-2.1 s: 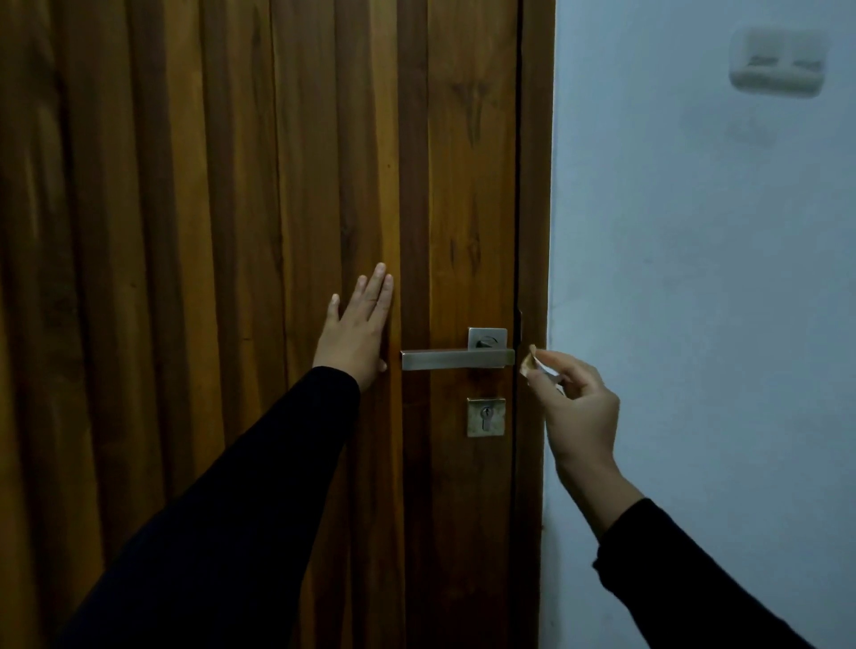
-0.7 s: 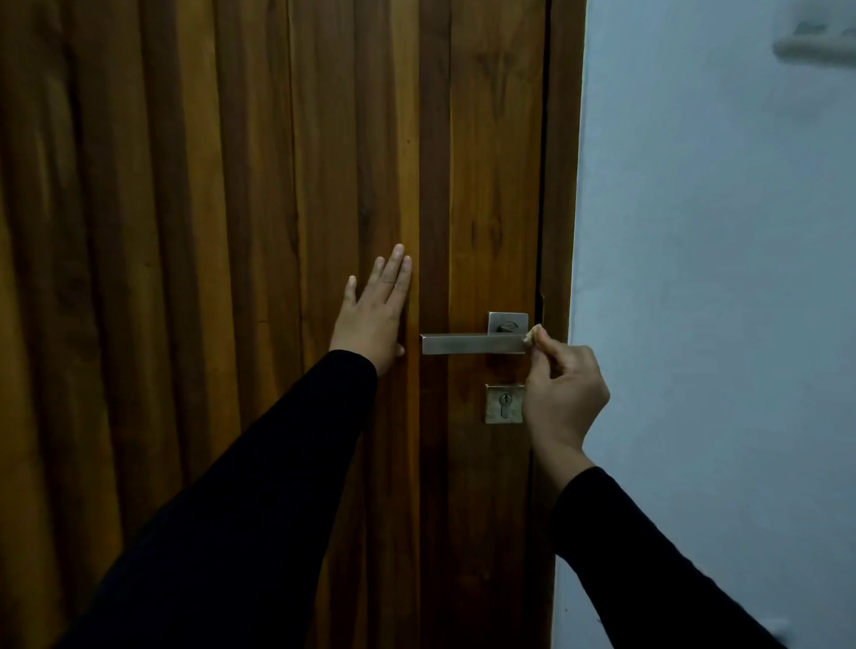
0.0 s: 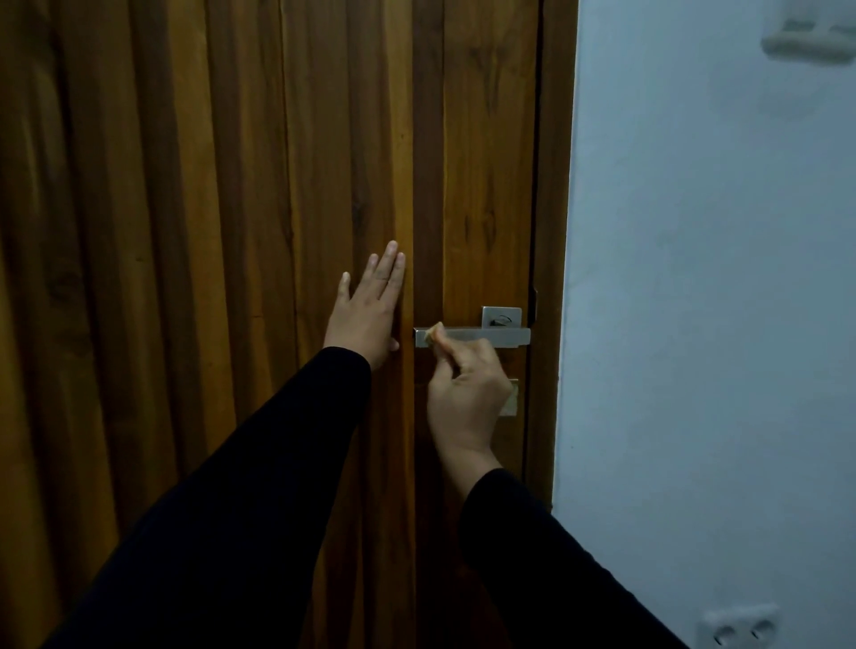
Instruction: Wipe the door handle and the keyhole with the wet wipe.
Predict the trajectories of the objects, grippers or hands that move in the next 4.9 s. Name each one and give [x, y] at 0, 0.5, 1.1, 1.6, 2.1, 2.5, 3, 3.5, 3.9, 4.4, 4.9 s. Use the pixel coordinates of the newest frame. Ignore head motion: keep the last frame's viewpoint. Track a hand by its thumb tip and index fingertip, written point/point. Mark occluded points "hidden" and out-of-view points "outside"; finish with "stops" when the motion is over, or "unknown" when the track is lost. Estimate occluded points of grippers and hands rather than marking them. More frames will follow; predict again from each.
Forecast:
stained wet wipe: [432, 335] [485, 380] [490, 349] [421, 350] [470, 288] [513, 320] [493, 323] [451, 325] [424, 326] [391, 304] [556, 361]
left hand: [388, 339]/[395, 251] [386, 340]/[396, 252] [387, 337]/[396, 252] [388, 337]/[396, 252] [387, 339]/[397, 251] [387, 340]/[396, 253] [387, 339]/[395, 252] [387, 340]/[395, 253] [388, 339]/[395, 252] [386, 337]/[408, 267] [387, 348]/[394, 263]
right hand: [440, 345]/[439, 324] [494, 377]/[502, 365] [483, 353]/[478, 350] [418, 354]/[411, 348] [478, 277]/[465, 269] [508, 305]/[499, 316] [491, 312]/[482, 329] [451, 322]/[444, 334] [422, 322]/[410, 333] [392, 287]/[374, 285] [561, 365]/[557, 347]

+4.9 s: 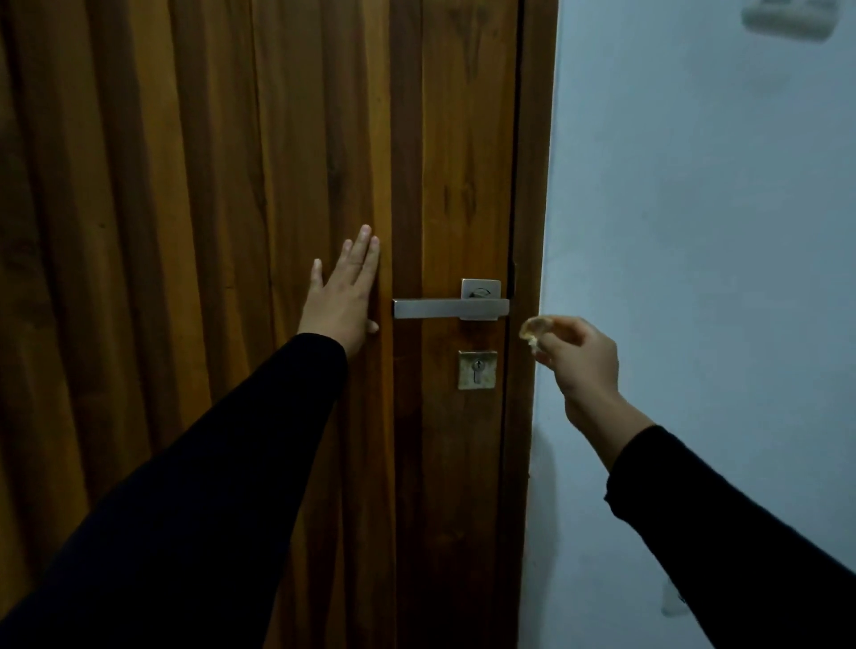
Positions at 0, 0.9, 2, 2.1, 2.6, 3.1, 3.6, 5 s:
stained wet wipe: [534, 332] [496, 325] [436, 322] [430, 324] [427, 363] [505, 329] [498, 326] [470, 332]
left hand: [365, 321]/[372, 234] [376, 347]/[372, 240] stops
right hand: [538, 336]/[534, 318] [496, 335]/[496, 318] [450, 333]/[445, 322] [439, 329]/[438, 317] [436, 387]/[428, 370] [515, 336]/[511, 317] [503, 337]/[499, 318] [483, 334]/[480, 331]

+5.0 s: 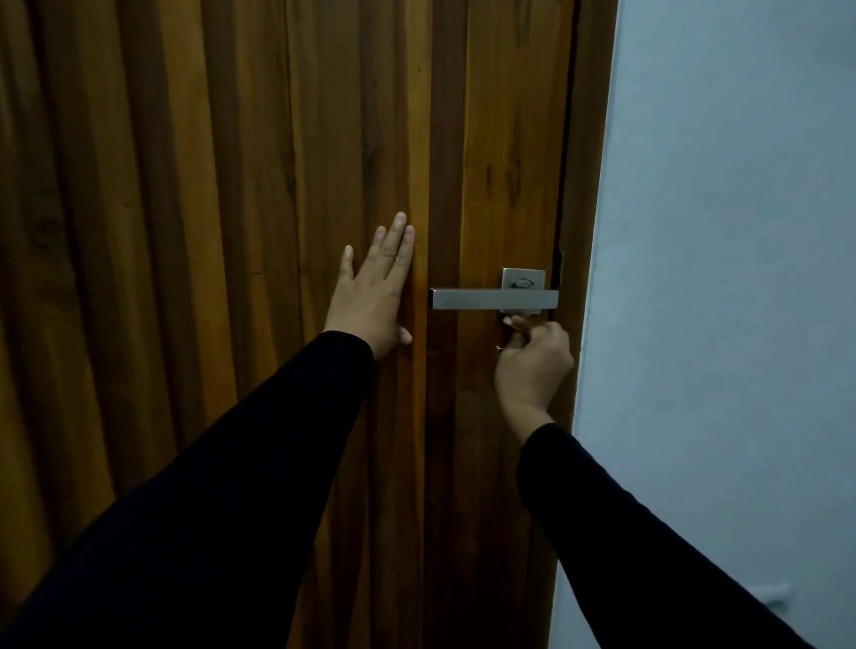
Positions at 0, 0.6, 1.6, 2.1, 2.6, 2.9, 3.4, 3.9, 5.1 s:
stained wet wipe: [510, 325] [487, 351] [525, 351] [552, 348] [539, 349] [534, 396] [488, 397] [505, 403] [458, 381]
right hand: [524, 328]/[521, 325] [496, 361]/[487, 353] [547, 386]/[534, 367] [570, 362]/[552, 348] [547, 372]/[541, 344] [546, 421]/[535, 390] [490, 418]/[485, 391] [515, 429]/[503, 395] [470, 401]/[460, 379]

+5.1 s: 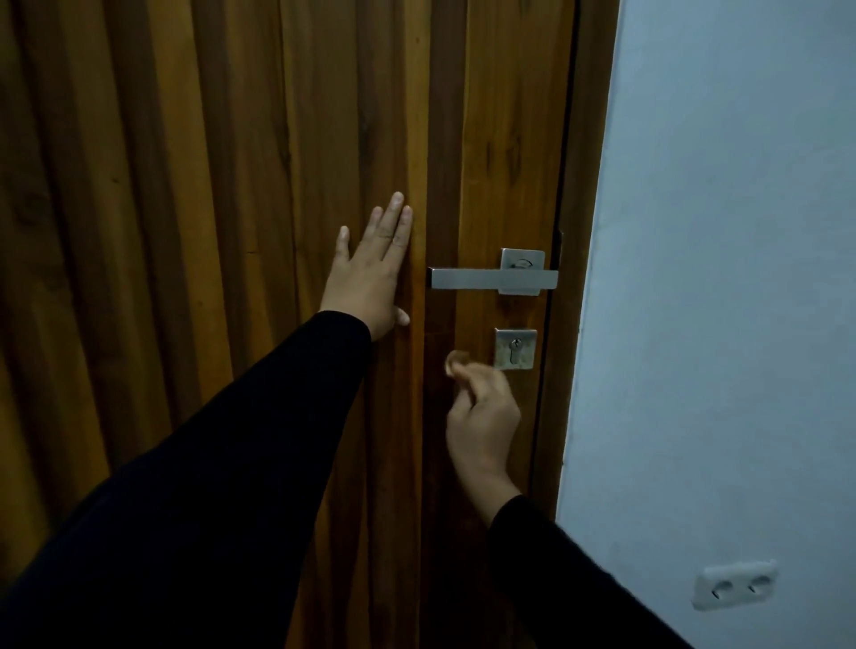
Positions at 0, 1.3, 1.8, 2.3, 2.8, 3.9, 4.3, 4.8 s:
stained wet wipe: [456, 363] [453, 344] [459, 385] [484, 384] [491, 385] [483, 393] [487, 395] [501, 404]
left hand: [405, 319]/[403, 205] [406, 319]/[404, 205] [404, 317]/[403, 207] [460, 366]/[450, 346] [490, 397]/[488, 380] [449, 361]/[460, 370] [467, 372]/[477, 379] [496, 386]/[483, 372]
right hand: [468, 382]/[457, 360] [461, 357]/[457, 345] [475, 382]/[468, 362] [492, 384]/[501, 379] [499, 395]/[494, 379] [513, 389]/[500, 390] [501, 391]/[495, 390] [516, 402]/[504, 384]

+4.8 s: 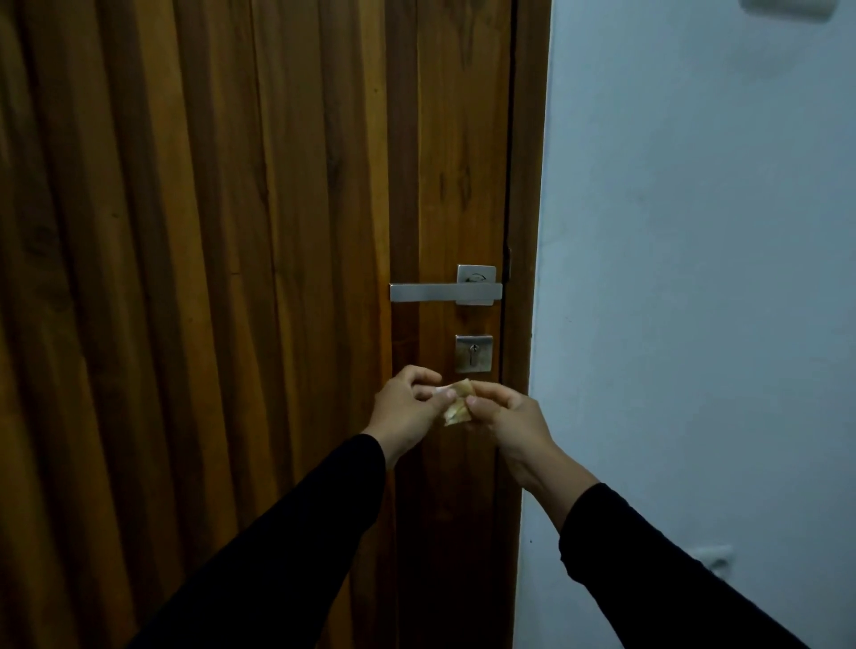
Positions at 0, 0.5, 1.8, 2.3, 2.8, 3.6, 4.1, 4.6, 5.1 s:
stained wet wipe: [457, 401] [517, 330] [478, 355] [461, 339] [464, 363] [485, 333] [487, 362] [478, 366] [432, 366]
left hand: [453, 386]/[443, 374] [414, 374]/[401, 301] [415, 406]/[402, 310] [414, 406]/[402, 310] [421, 404]/[407, 311] [414, 406]/[401, 311] stops
right hand: [470, 399]/[461, 384] [529, 320]/[521, 320] [494, 370]/[480, 351] [468, 362]/[459, 348] [465, 388]/[460, 377] [492, 349]/[483, 336] [487, 376]/[480, 362] [480, 370]/[475, 364] [439, 370]/[436, 358]

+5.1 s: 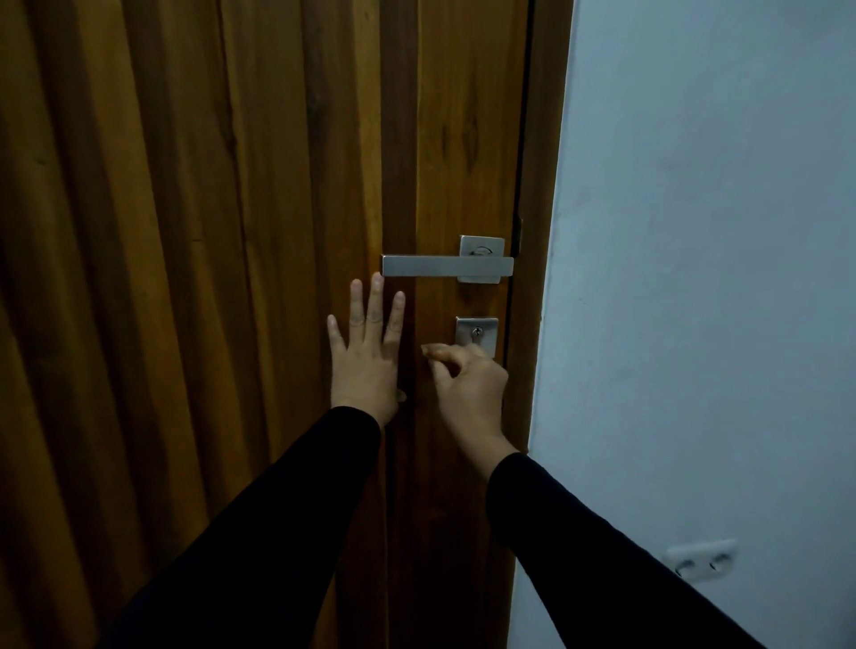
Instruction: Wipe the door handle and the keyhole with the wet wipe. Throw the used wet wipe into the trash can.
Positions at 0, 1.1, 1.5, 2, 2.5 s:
stained wet wipe: [429, 352] [435, 329] [446, 392] [464, 399] [352, 428]
left hand: [408, 393]/[395, 288] [405, 392]/[393, 290] [398, 397]/[397, 296] [388, 390]/[397, 326] [348, 409]/[353, 410]
right hand: [437, 356]/[434, 342] [432, 345]/[424, 331] [442, 417]/[431, 402] [473, 394]/[462, 389] [363, 397]/[359, 395]

